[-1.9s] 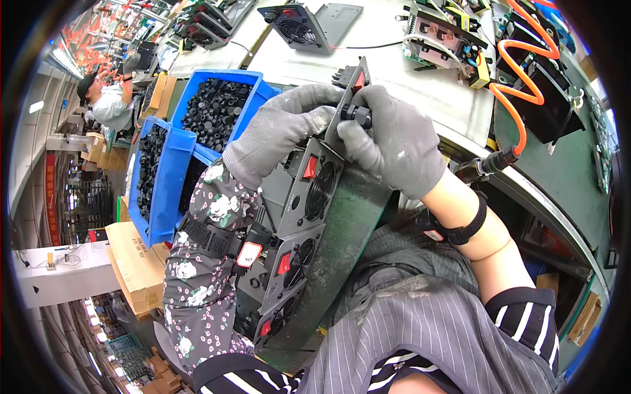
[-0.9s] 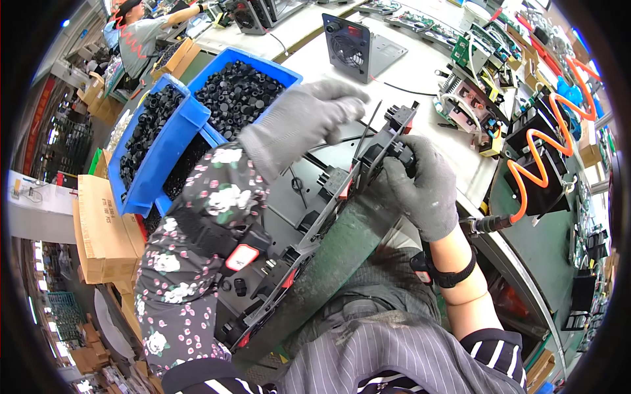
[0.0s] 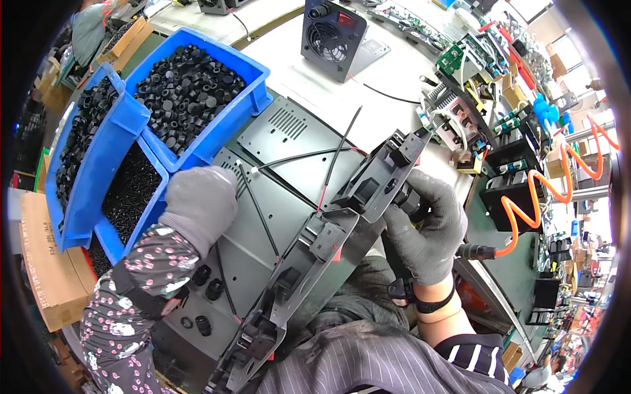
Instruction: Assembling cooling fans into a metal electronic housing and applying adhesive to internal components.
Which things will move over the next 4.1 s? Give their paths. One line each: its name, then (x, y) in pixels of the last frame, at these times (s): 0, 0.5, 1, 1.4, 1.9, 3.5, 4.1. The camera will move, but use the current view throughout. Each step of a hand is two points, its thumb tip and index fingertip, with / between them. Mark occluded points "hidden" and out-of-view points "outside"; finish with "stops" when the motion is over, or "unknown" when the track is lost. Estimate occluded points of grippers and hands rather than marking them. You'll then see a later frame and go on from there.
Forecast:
grey metal housing with fan and red switch: (386, 177) (405, 170) (398, 170) (392, 172) (383, 189) (388, 168) (381, 162)
black plastic cable gland: (409, 200) (410, 193) (401, 189) (403, 189) (398, 202) (404, 189) (387, 184)
black plastic lock nut: (334, 193) (390, 173) (389, 175) (388, 176) hidden (388, 176) hidden
left hand: (228, 186)/(220, 189) (371, 169)/(371, 160) (382, 181)/(379, 180) (384, 183)/(383, 169) (387, 165)/(404, 158) (368, 169)/(371, 154) (367, 172)/(365, 155)
right hand: (384, 207)/(404, 179) (391, 203)/(405, 181) (382, 195)/(396, 180) (384, 197)/(397, 180) (406, 185)/(396, 189) (404, 192)/(405, 181) (377, 194)/(395, 182)

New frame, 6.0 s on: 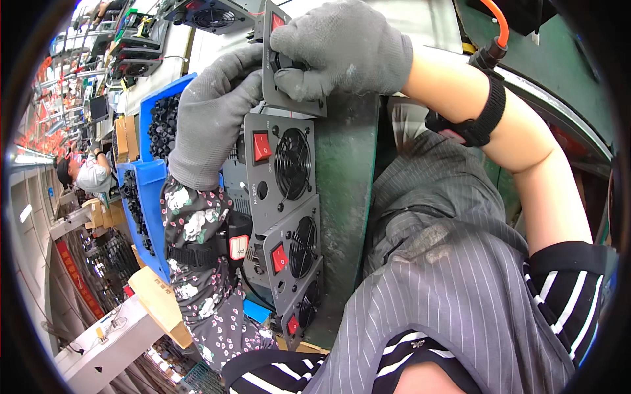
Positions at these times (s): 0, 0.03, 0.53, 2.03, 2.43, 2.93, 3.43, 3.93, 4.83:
grey metal housing with fan and red switch: (288, 64) (288, 65) (283, 84) (274, 52) stops
grey metal housing with fan and red switch: (281, 169) (281, 169) (281, 169) (281, 169) (281, 169) (281, 169) (281, 169) (281, 169) (266, 149)
grey metal housing with fan and red switch: (294, 251) (294, 251) (294, 251) (294, 251) (298, 220) (295, 243) stops
grey metal housing with fan and red switch: (304, 307) (304, 307) (304, 307) (307, 302) (326, 281) (315, 312) stops
black plastic cable gland: (286, 61) (286, 62) (285, 66) (293, 35) stops
black plastic cable gland: hidden hidden hidden (259, 239) (259, 239) (259, 239) (223, 247) (256, 296) (291, 150)
black plastic lock nut: hidden hidden hidden (277, 288) (277, 288) (277, 288) (277, 288) (277, 288) (273, 267)
left hand: (267, 72)/(269, 52) (267, 71)/(268, 51) (262, 75)/(264, 56) (319, 308)/(295, 291) (351, 282)/(324, 274) (265, 251)/(257, 242) (215, 238)/(209, 214) (256, 281)/(244, 268) (268, 263)/(268, 266)
right hand: (284, 79)/(303, 52) (282, 78)/(304, 51) (276, 79)/(293, 66) (327, 162)/(330, 163) (326, 137)/(322, 142) (340, 153)/(331, 155) (316, 242)/(293, 216) (282, 285)/(244, 263) (292, 149)/(292, 130)

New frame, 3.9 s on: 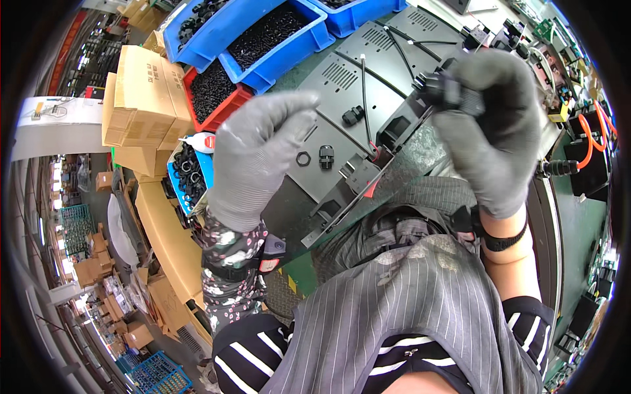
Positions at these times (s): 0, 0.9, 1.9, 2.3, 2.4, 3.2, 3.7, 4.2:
grey metal housing with fan and red switch: (468, 49) (465, 59) (465, 66) (466, 64) (464, 62) (464, 62) (470, 61) (471, 57)
black plastic cable gland: (449, 94) (484, 77) (477, 71) (474, 70) (476, 70) (477, 63) stops
black plastic lock nut: (303, 159) (292, 141) (460, 64) (461, 64) (460, 63) hidden hidden (475, 50)
left hand: (313, 118)/(311, 98) (288, 136)/(282, 138) (450, 75)/(455, 67) (455, 69)/(453, 69) (457, 62)/(452, 67) (441, 61)/(439, 54) (427, 43)/(439, 39) (446, 13)/(452, 50)
right hand: (440, 121)/(466, 68) (467, 77)/(478, 72) (467, 85)/(480, 70) (463, 68)/(471, 80) (460, 74)/(473, 75) (466, 71)/(465, 90) (471, 70)/(463, 92) (481, 67)/(472, 88)

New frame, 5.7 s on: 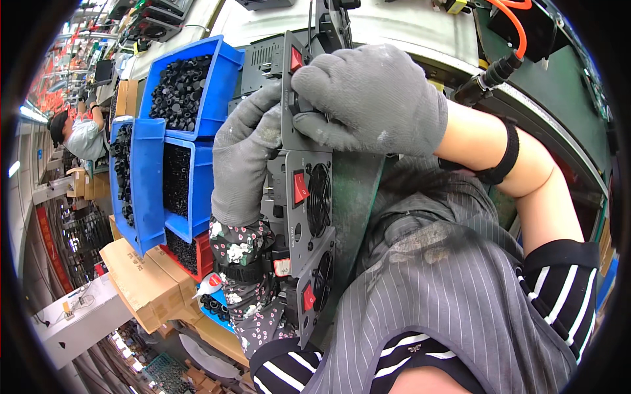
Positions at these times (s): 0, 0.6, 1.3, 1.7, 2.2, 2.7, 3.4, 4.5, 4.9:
black plastic cable gland: (278, 208) (278, 208) (278, 208) (278, 208) (278, 208) (278, 208) (278, 208) (357, 160) (352, 160)
left hand: (285, 106)/(290, 87) (280, 107)/(283, 87) (283, 106)/(288, 88) (277, 106)/(282, 90) (278, 100)/(287, 92) (200, 153)/(206, 128) (262, 236)/(246, 229) (255, 230)/(246, 206) (251, 248)/(246, 237)
right hand: (307, 121)/(321, 90) (290, 125)/(303, 94) (299, 123)/(307, 82) (289, 123)/(305, 92) (285, 116)/(311, 96) (312, 114)/(314, 95) (366, 137)/(347, 129) (326, 260)/(325, 233) (331, 219)/(327, 194)

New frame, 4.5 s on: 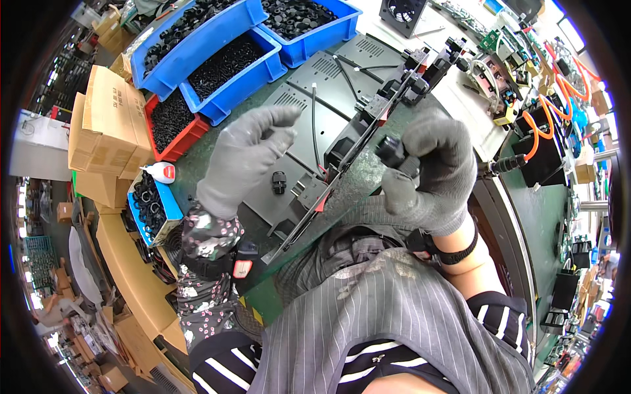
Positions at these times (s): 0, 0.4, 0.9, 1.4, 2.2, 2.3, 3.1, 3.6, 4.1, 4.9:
black plastic cable gland: (392, 153) (373, 158) (377, 151) (380, 149) (397, 164) (401, 167) (392, 161) (386, 165) (380, 164) (376, 159)
black plastic lock nut: (241, 166) (241, 166) (241, 166) (244, 164) (354, 138) (354, 141) (356, 138) (356, 137) (358, 135) (360, 133)
left hand: (291, 135)/(294, 116) (244, 160)/(247, 149) (211, 182)/(211, 174) (244, 160)/(238, 155) (350, 145)/(348, 135) (348, 150)/(351, 137) (350, 155)/(360, 141) (354, 151)/(356, 141) (352, 138)/(347, 143) (354, 140)/(363, 123)
right hand: (380, 173)/(408, 146) (366, 168)/(382, 146) (365, 155)/(378, 139) (363, 160)/(382, 136) (368, 168)/(385, 144) (369, 167)/(386, 143) (369, 151)/(373, 163) (362, 167)/(377, 151) (374, 155)/(370, 179) (360, 166)/(377, 139)

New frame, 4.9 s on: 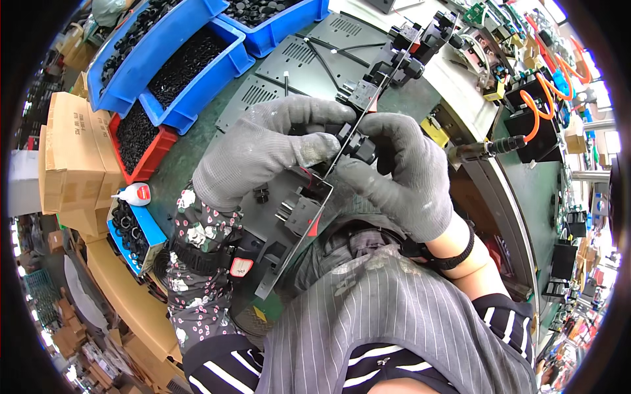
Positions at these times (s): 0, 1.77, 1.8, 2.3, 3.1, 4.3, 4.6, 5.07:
black plastic cable gland: (361, 149) (369, 147) (369, 147) (349, 143) (347, 143) (355, 137) (343, 134) (344, 141)
left hand: (337, 140)/(345, 115) (320, 97)/(332, 131) (325, 105)/(336, 136) (286, 105)/(328, 112) (324, 131)/(330, 112) (335, 124)/(336, 110) (320, 125)/(325, 107) (328, 135)/(332, 110)
right hand: (346, 168)/(363, 133) (347, 166)/(364, 153) (347, 166)/(365, 153) (350, 149)/(347, 168) (336, 159)/(364, 141) (330, 147)/(340, 146) (325, 153)/(350, 143) (337, 156)/(357, 153)

